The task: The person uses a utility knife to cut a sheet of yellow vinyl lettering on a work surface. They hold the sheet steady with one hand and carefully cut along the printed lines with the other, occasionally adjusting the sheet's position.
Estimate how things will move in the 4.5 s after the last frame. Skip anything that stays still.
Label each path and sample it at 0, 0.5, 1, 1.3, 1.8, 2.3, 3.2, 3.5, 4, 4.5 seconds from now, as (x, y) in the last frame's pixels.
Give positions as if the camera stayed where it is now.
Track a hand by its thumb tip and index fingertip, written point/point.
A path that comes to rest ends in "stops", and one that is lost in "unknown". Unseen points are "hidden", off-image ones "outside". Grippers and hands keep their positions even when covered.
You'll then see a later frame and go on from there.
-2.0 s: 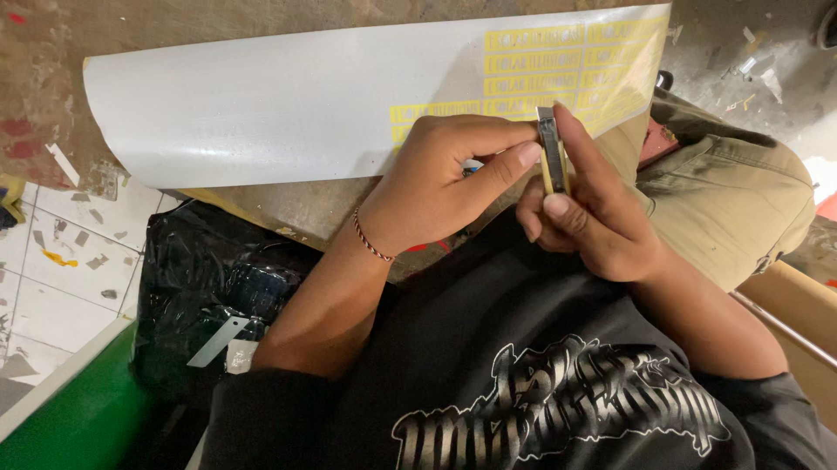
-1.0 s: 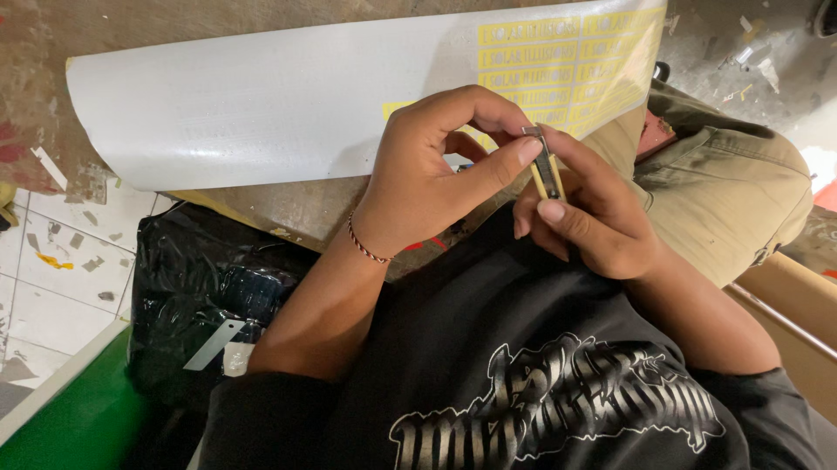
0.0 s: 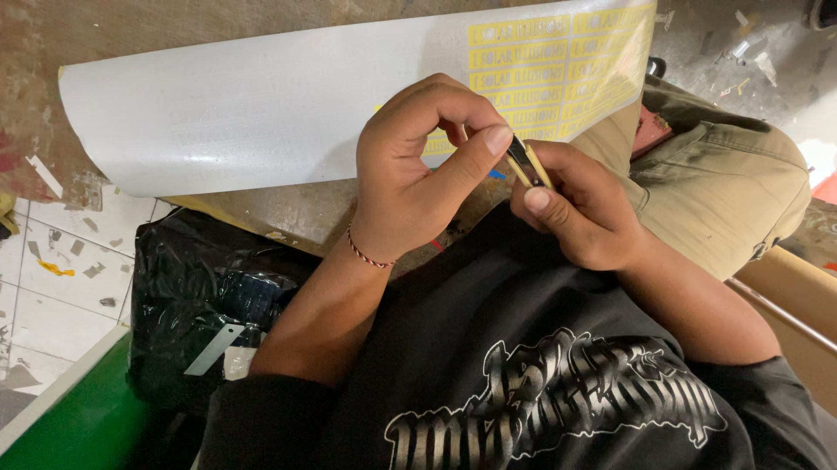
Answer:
yellow utility knife: (530, 170) (526, 171) (507, 156) (502, 155) (520, 171) (520, 177) (501, 161) (480, 163) (483, 165) (521, 142)
left hand: (501, 136)/(492, 142) (491, 127)/(483, 134) (453, 82)/(447, 102) (454, 69)/(448, 91) (494, 128)/(481, 138) (491, 139)/(473, 151) (466, 122)/(463, 120) (440, 130)/(437, 124) (440, 135)/(431, 119) (418, 103)/(410, 98)
right hand: (535, 199)/(509, 157) (556, 213)/(505, 156) (580, 195)/(490, 155) (564, 222)/(495, 155) (546, 188)/(507, 175) (537, 199)/(499, 171) (520, 188)/(486, 166) (504, 190)/(467, 170) (498, 184)/(462, 168) (518, 165)/(508, 137)

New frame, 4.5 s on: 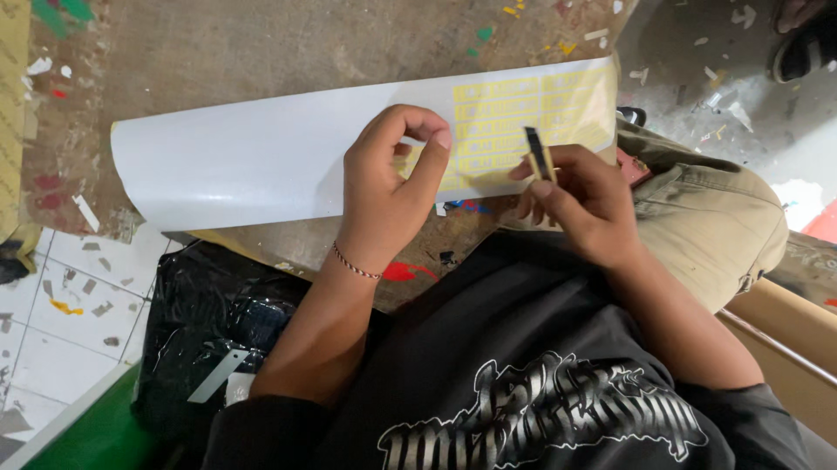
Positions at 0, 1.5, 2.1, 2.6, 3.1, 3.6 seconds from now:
yellow utility knife: (541, 164) (470, 213) (520, 207) outside outside (648, 253)
left hand: (453, 128)/(447, 123) (421, 153)/(437, 121) (415, 155)/(440, 116) (418, 149)/(427, 122) (430, 154)/(427, 126) (428, 154)/(421, 125)
right hand: (539, 185)/(529, 160) (475, 222)/(445, 156) (489, 215)/(473, 184) outside outside (609, 274)/(612, 257)

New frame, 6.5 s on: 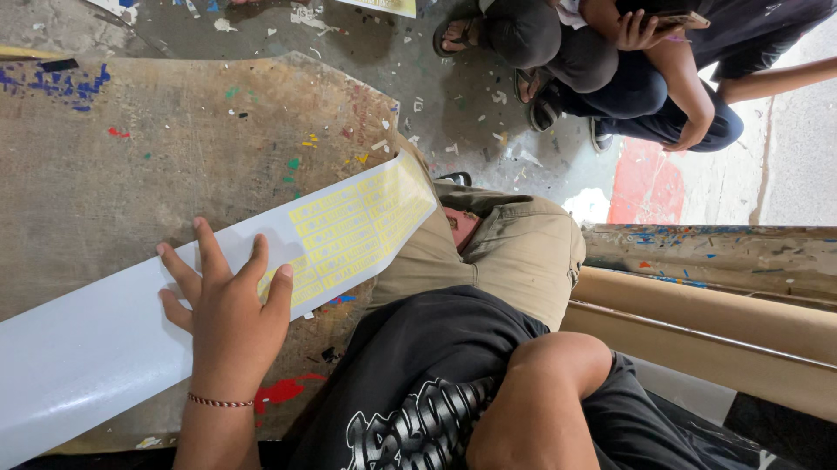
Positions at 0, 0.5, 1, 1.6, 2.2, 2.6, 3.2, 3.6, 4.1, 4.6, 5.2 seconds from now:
yellow utility knife: hidden hidden hidden hidden (392, 236) (346, 263) (333, 287) (366, 265) (378, 288) (384, 283) (374, 300)
left hand: (289, 275)/(270, 249) (291, 275)/(272, 248) (290, 277)/(271, 251) (298, 269)/(277, 238) (279, 261)/(271, 230) (287, 265)/(275, 235) (289, 263)/(266, 226) (271, 247)/(267, 217) (306, 257)/(303, 246) (305, 257)/(298, 263) (307, 260)/(299, 265)

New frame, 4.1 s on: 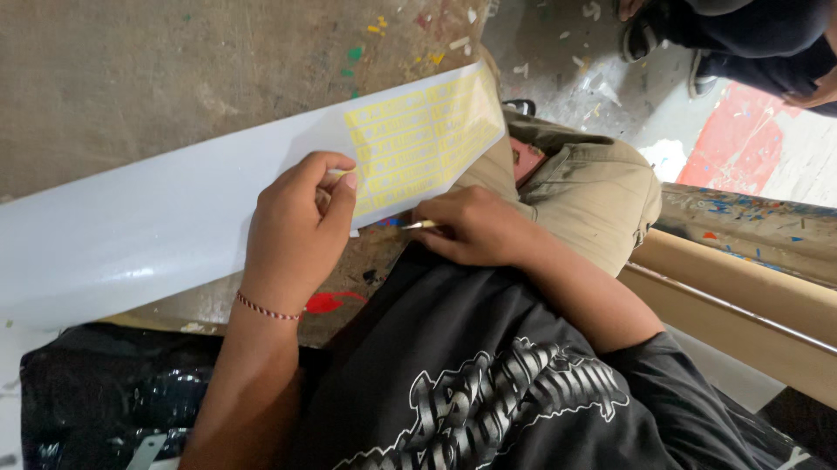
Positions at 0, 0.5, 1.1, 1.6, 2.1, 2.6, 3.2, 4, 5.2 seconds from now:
yellow utility knife: (424, 225) (429, 220) (416, 236) (428, 217) (450, 199) (484, 186) (476, 193) (477, 192) (496, 191)
left hand: (353, 178)/(350, 164) (351, 177)/(342, 183) (351, 181)/(342, 185) (350, 181)/(341, 183) (348, 180)/(341, 183) (397, 201)/(401, 201) (425, 222)/(416, 218) (408, 211)/(404, 218) (421, 212)/(410, 214)
right hand: (421, 237)/(415, 224) (421, 235)/(423, 221) (410, 248)/(411, 231) (416, 231)/(421, 219) (427, 211)/(423, 202) (446, 201)/(443, 196) (432, 213)/(439, 202) (452, 210)/(453, 206) (478, 210)/(477, 206)

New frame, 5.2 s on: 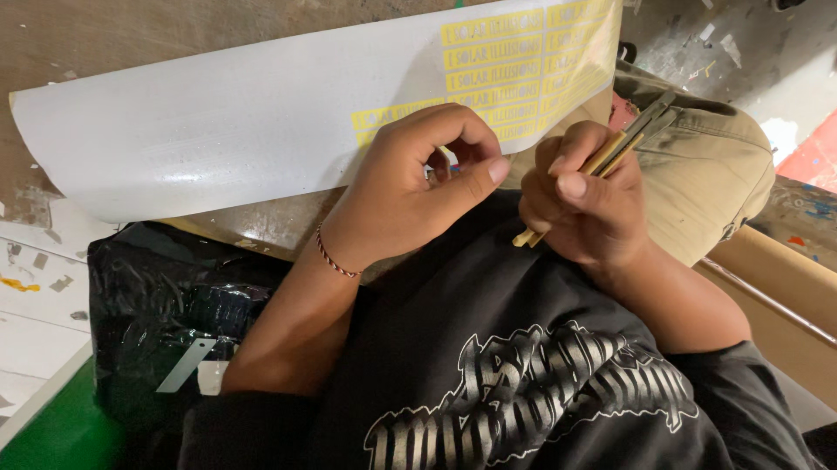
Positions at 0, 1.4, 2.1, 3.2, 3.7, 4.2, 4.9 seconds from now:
yellow utility knife: (602, 162) (549, 183) (577, 158) (521, 178) (766, 192) (750, 175) (751, 195)
left hand: (505, 170)/(489, 170) (463, 145)/(455, 146) (488, 169)/(483, 164) (423, 161)/(422, 157) (441, 111)/(445, 99) (449, 113)/(451, 102) (450, 118)/(449, 107)
right hand: (571, 181)/(570, 176) (499, 189)/(476, 150) (521, 165)/(554, 153) (503, 187)/(486, 166) (752, 176)/(746, 161) (729, 163)/(728, 143) (755, 175)/(744, 170)

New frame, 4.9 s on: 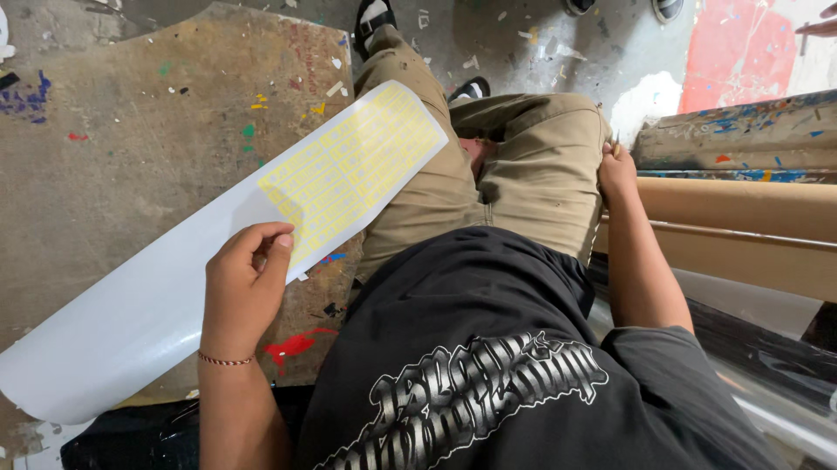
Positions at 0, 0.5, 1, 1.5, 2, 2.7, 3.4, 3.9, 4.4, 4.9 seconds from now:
yellow utility knife: (615, 148) (368, 59) (402, 47) (441, 33) (507, 217) (450, 129) (433, 161) (433, 161) (441, 157) (449, 131)
left hand: (288, 238)/(288, 229) (273, 232)/(272, 221) (273, 223)/(274, 213) (271, 248)/(271, 235) (255, 242)/(255, 231) (262, 245)/(232, 208) (276, 248)/(203, 218) stops
right hand: (605, 133)/(599, 131) (360, 75)/(366, 54) (329, 96)/(326, 79) (419, 51)/(427, 48) (499, 226)/(501, 218) (416, 147)/(410, 137) (421, 163)/(405, 120) (422, 162)/(407, 120) (420, 150)/(407, 123) (418, 124)/(423, 132)

